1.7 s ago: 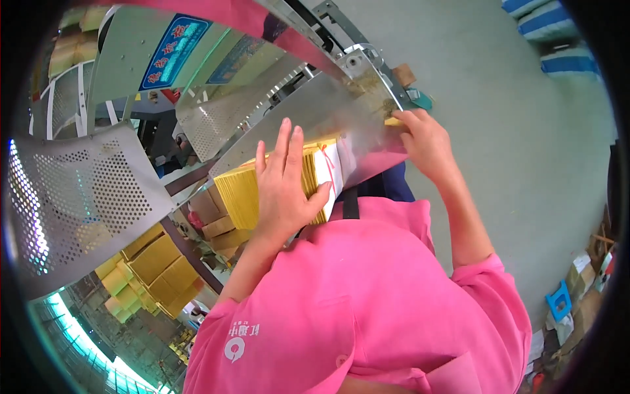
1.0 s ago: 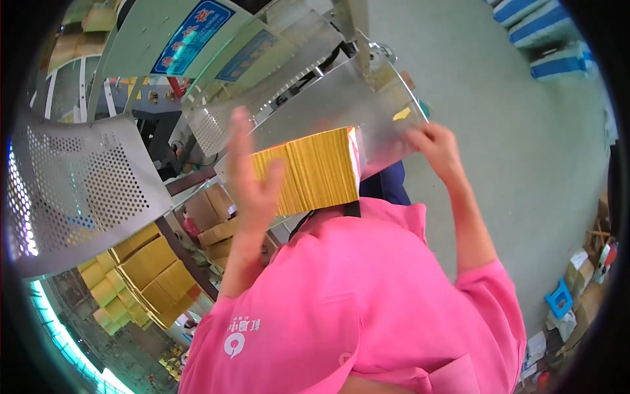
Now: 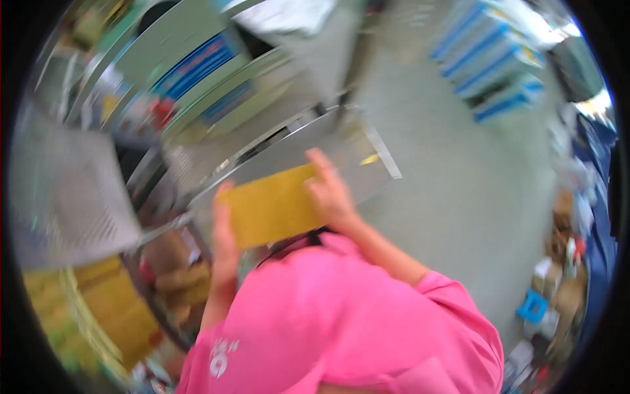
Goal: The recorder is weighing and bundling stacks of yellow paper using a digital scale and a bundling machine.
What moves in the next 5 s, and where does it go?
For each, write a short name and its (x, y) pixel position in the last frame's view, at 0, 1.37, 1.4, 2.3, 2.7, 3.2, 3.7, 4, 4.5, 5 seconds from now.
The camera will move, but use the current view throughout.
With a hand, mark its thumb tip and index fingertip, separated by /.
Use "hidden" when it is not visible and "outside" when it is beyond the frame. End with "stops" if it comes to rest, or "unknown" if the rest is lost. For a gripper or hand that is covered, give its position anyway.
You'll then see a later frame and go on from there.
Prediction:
yellow paper bundle with red strap: (273, 206) (339, 193) (340, 192) (324, 182) (336, 190) (461, 216) (517, 199) (529, 175) (534, 152) (509, 158)
left hand: (219, 205)/(225, 187) (276, 211)/(284, 202) (283, 209)/(290, 200) (261, 179)/(255, 172) (288, 178)/(303, 173) (462, 178)/(462, 189) (521, 168)/(517, 179) (527, 147)/(526, 158) (530, 131)/(528, 139) (507, 152)/(501, 156)
right hand: (313, 182)/(316, 153) (392, 149)/(385, 134) (391, 145)/(383, 130) (385, 143)/(378, 133) (385, 171)/(375, 167) (478, 230)/(472, 222) (525, 212)/(521, 206) (538, 188)/(534, 185) (539, 159)/(534, 157) (513, 153)/(508, 154)

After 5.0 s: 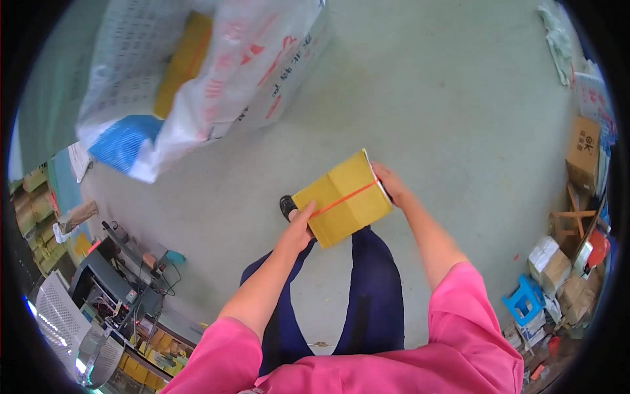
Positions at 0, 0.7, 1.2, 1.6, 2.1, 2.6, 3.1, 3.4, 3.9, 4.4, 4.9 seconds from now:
yellow paper bundle with red strap: (344, 199) (355, 154) (355, 154) hidden hidden hidden hidden hidden hidden hidden hidden
left hand: (314, 203)/(318, 200) (250, 227)/(237, 220) (271, 347)/(276, 341) (348, 346)/(346, 339) (293, 383)/(296, 378) (272, 371)/(276, 369) (230, 379)/(232, 377) outside (181, 389)/(188, 393) (185, 393)/(188, 393) outside
right hand: (372, 166)/(365, 165) (401, 196)/(401, 190) (377, 268)/(379, 263) (260, 278)/(262, 270) (235, 330)/(236, 324) (201, 335)/(202, 331) (184, 338)/(187, 336) (183, 341)/(185, 338) (165, 357)/(167, 355) (169, 382)/(171, 382) (177, 389)/(177, 390)

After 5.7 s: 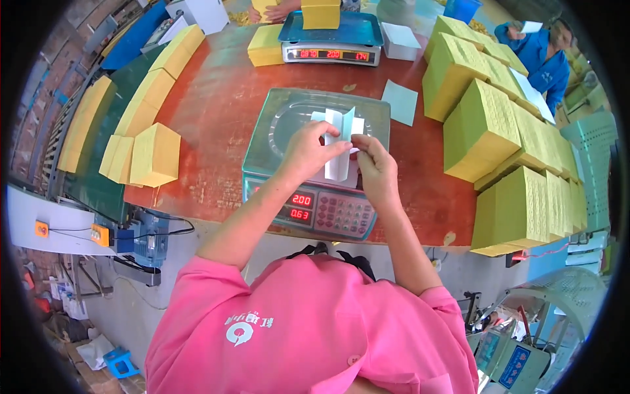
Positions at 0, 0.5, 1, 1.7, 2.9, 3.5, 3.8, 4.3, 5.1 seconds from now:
yellow paper stack: (511, 213) (511, 213) (511, 213) (511, 213) (511, 213) (511, 213) (511, 213) (500, 223) (475, 285)
white paper sheet: (336, 143) (336, 143) (333, 145) (385, 174) (520, 194) (518, 195) (521, 195) (520, 198) (461, 245)
white paper sheet: (353, 150) (354, 150) (351, 152) (415, 187) (438, 274) (438, 276) (442, 276) (478, 256) (446, 335)
left hand: (347, 147)/(335, 137) (350, 149)/(334, 138) (345, 150)/(334, 139) (366, 167)/(364, 101) (515, 185)/(514, 173) (515, 187)/(513, 174) (517, 183)/(519, 170) (532, 184)/(528, 170) (474, 237)/(479, 231)
right hand: (361, 153)/(355, 141) (361, 155)/(355, 141) (368, 149)/(367, 140) (440, 198)/(441, 197) (451, 272)/(452, 270) (452, 274)/(451, 271) (456, 278)/(455, 275) (482, 258)/(482, 248) (455, 334)/(455, 328)

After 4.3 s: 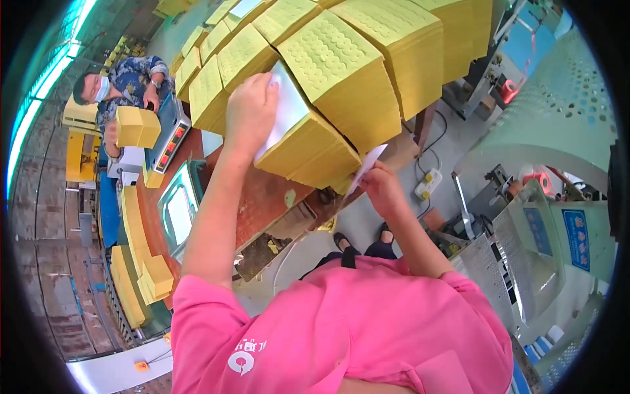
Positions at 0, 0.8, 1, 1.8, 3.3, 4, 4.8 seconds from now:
yellow paper stack: (307, 143) (328, 228) (388, 280) (481, 329) (482, 332) (507, 331) (513, 343)
white paper sheet: (282, 108) (273, 204) (350, 232) (459, 296) hidden hidden hidden
white paper sheet: (361, 175) (372, 286) (399, 323) (480, 356) (493, 343) hidden hidden
left hand: (272, 85)/(267, 76) (281, 188)/(297, 171) (361, 228)/(379, 219) (470, 294)/(481, 280) (479, 298)/(476, 287) (477, 321)/(493, 305) (479, 324)/(498, 310)
right hand: (368, 173)/(360, 163) (383, 279)/(379, 273) (405, 324)/(406, 315) (485, 351)/(484, 349) (494, 347)/(491, 338) (502, 352)/(507, 350) (504, 341)/(529, 329)

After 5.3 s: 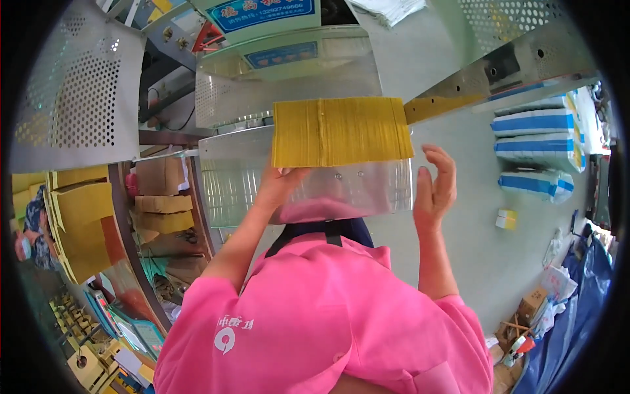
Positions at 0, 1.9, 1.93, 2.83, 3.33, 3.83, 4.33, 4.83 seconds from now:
yellow paper stack: (341, 132) (321, 160) (323, 158) (325, 114) (327, 109) (328, 107) (307, 151) (311, 160)
left hand: (308, 169)/(301, 144) (258, 155)/(276, 148) (260, 154)/(278, 146) (277, 114)/(282, 101) (282, 110)/(285, 101) (286, 104)/(294, 99) (255, 154)/(270, 146) (256, 168)/(254, 160)
right hand: (412, 172)/(420, 147) (382, 152)/(375, 134) (381, 151)/(374, 133) (380, 108)/(370, 99) (380, 100)/(367, 96) (379, 102)/(363, 98) (365, 136)/(351, 126) (374, 160)/(370, 152)

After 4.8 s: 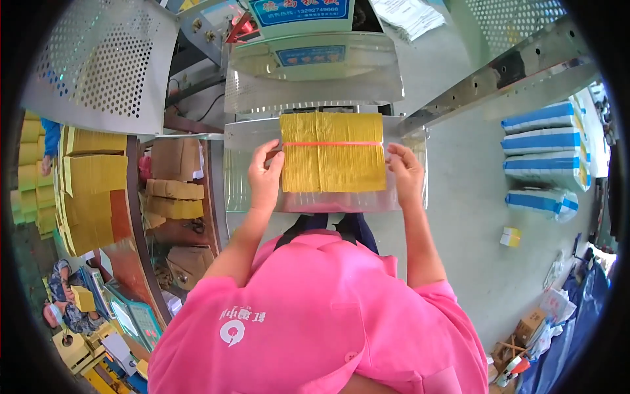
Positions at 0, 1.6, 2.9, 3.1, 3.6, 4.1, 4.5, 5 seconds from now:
yellow paper stack: (333, 152) (306, 181) (517, 273) (529, 267) (515, 266) (503, 258) stops
left hand: (279, 155)/(278, 146) (302, 151)/(319, 155) (528, 247)/(523, 251) (535, 243)/(530, 247) (513, 251)/(511, 254) (500, 248)/(499, 250) (498, 246)/(495, 248) (498, 243)/(489, 243)
right hand: (393, 156)/(389, 148) (363, 157)/(354, 152) (514, 288)/(512, 283) (526, 281)/(524, 276) (519, 273)/(515, 271) (508, 258)/(502, 260) (506, 264)/(500, 263) (505, 270)/(500, 271)

